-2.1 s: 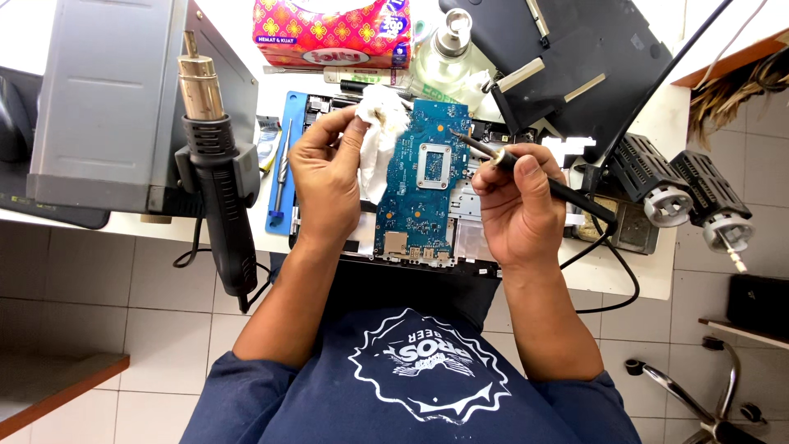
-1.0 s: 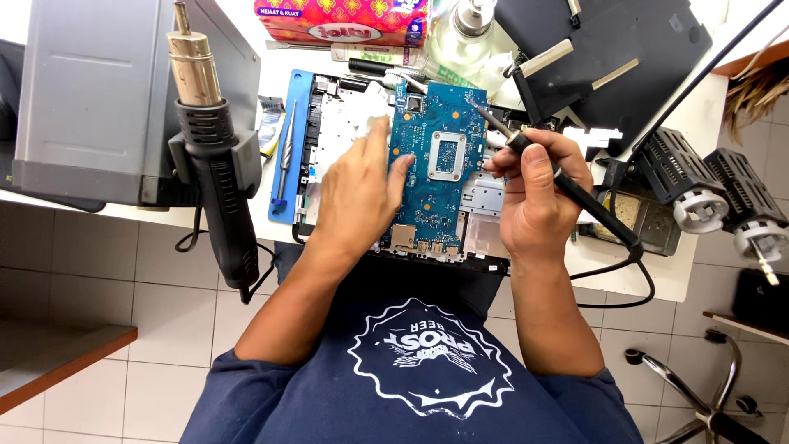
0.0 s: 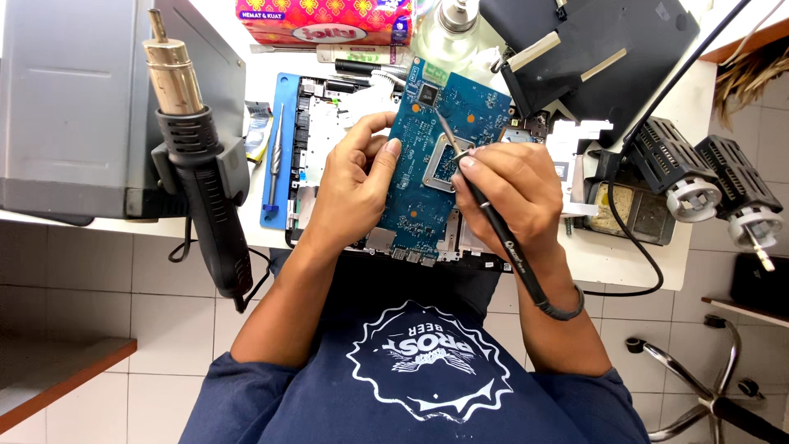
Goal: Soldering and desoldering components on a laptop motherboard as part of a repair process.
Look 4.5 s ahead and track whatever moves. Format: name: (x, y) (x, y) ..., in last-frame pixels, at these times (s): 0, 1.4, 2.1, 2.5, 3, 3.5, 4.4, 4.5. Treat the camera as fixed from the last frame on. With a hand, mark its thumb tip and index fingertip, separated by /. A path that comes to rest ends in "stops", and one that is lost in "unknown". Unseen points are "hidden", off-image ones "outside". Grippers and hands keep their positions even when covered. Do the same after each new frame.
blue laptop motherboard: (432, 163) (427, 160) (451, 161) (447, 165) (450, 157) (433, 153) (442, 155) (442, 154)
black soldering iron: (486, 207) (490, 198) (509, 197) (529, 200) (551, 210) (511, 215) (492, 202) (493, 201)
left hand: (395, 146)/(408, 124) (456, 212)/(400, 114) (453, 207)/(434, 115) (462, 202)/(429, 113) (464, 200)/(424, 103) (448, 193)/(404, 105) (436, 204)/(427, 121) (438, 208)/(427, 121)
right hand: (454, 176)/(458, 167) (455, 169)/(462, 156) (472, 165)/(482, 150) (502, 166)/(515, 152) (531, 178)/(546, 164) (477, 177)/(488, 162) (470, 165)/(477, 160) (470, 166)/(476, 158)

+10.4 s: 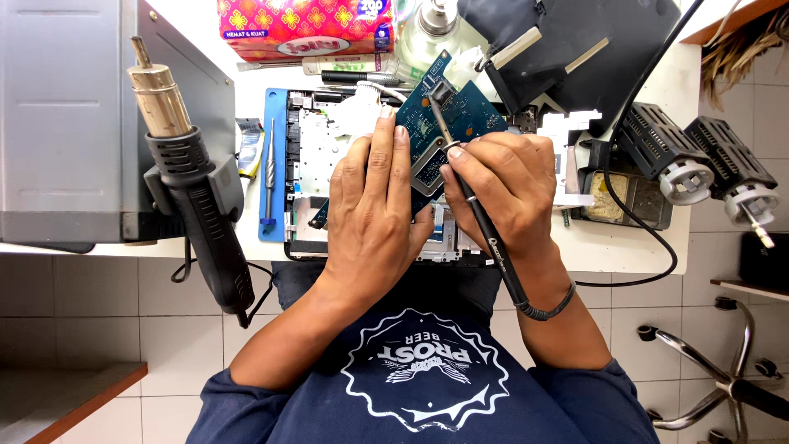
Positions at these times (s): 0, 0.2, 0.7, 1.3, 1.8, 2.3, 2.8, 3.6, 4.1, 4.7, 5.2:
black soldering iron: (475, 203) (475, 205) (480, 206) (483, 208) (481, 207) (481, 207) (515, 207) (496, 204) (499, 209) (493, 204) (506, 208)
right hand: (445, 165)/(452, 155) (447, 166)/(453, 159) (453, 170)/(458, 164) (454, 172)/(460, 165) (453, 172)/(459, 165) (454, 171)/(460, 165) (479, 173)/(490, 163) (460, 171)/(467, 162) (465, 178)/(472, 168) (461, 173)/(467, 161) (471, 178)/(480, 166)

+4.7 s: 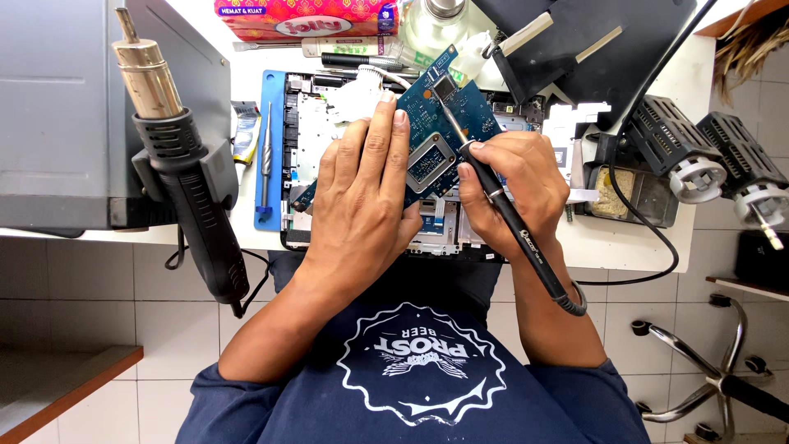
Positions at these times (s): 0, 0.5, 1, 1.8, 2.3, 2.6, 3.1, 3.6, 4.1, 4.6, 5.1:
blue laptop motherboard: (417, 157) (417, 157) (416, 158) (406, 186) (404, 185) (405, 184) (410, 183) (416, 175) (401, 178) (395, 173) (399, 169)
black soldering iron: (498, 197) (511, 202) (523, 201) (571, 174) (575, 156) (575, 161) (570, 159) (560, 160) (553, 155) (519, 165) (520, 160)
left hand: (411, 201)/(404, 117) (410, 201)/(403, 117) (394, 198)/(413, 115) (371, 214)/(439, 145) (371, 211)/(422, 142) (375, 214)/(424, 142) (375, 201)/(429, 138) (375, 201)/(424, 132) (367, 193)/(434, 132) (387, 181)/(355, 134) (393, 181)/(319, 106)
right hand: (465, 164)/(473, 153) (476, 170)/(486, 158) (487, 165)/(496, 153) (535, 150)/(532, 135) (578, 131)/(548, 139) (586, 135)/(541, 143) (574, 130)/(533, 130) (526, 140)/(533, 114) (522, 139)/(530, 108) (470, 148)/(483, 119) (476, 145)/(488, 116)

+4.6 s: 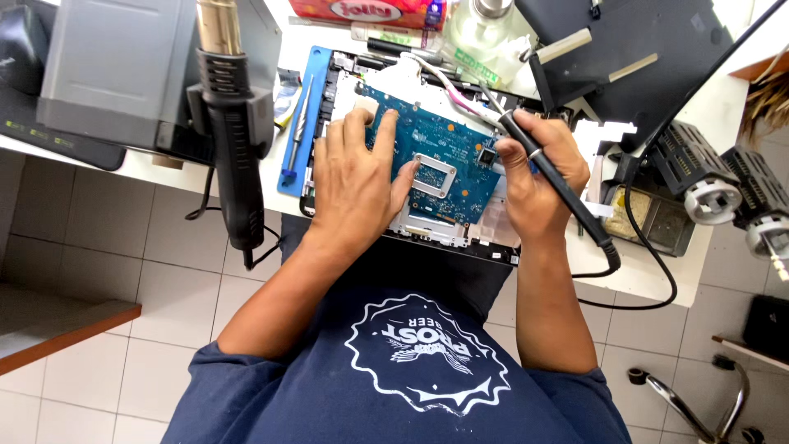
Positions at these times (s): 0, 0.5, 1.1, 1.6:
blue laptop motherboard: (422, 158) (427, 153) (427, 129) (425, 121)
black soldering iron: (542, 163) (545, 159) (575, 169) (573, 168)
left hand: (413, 165)/(391, 114) (418, 164)/(363, 81) (364, 104)/(357, 85) (379, 97)/(378, 87)
right hand: (499, 139)/(515, 115) (505, 137)/(520, 114) (542, 146)/(551, 123) (541, 145)/(548, 119)

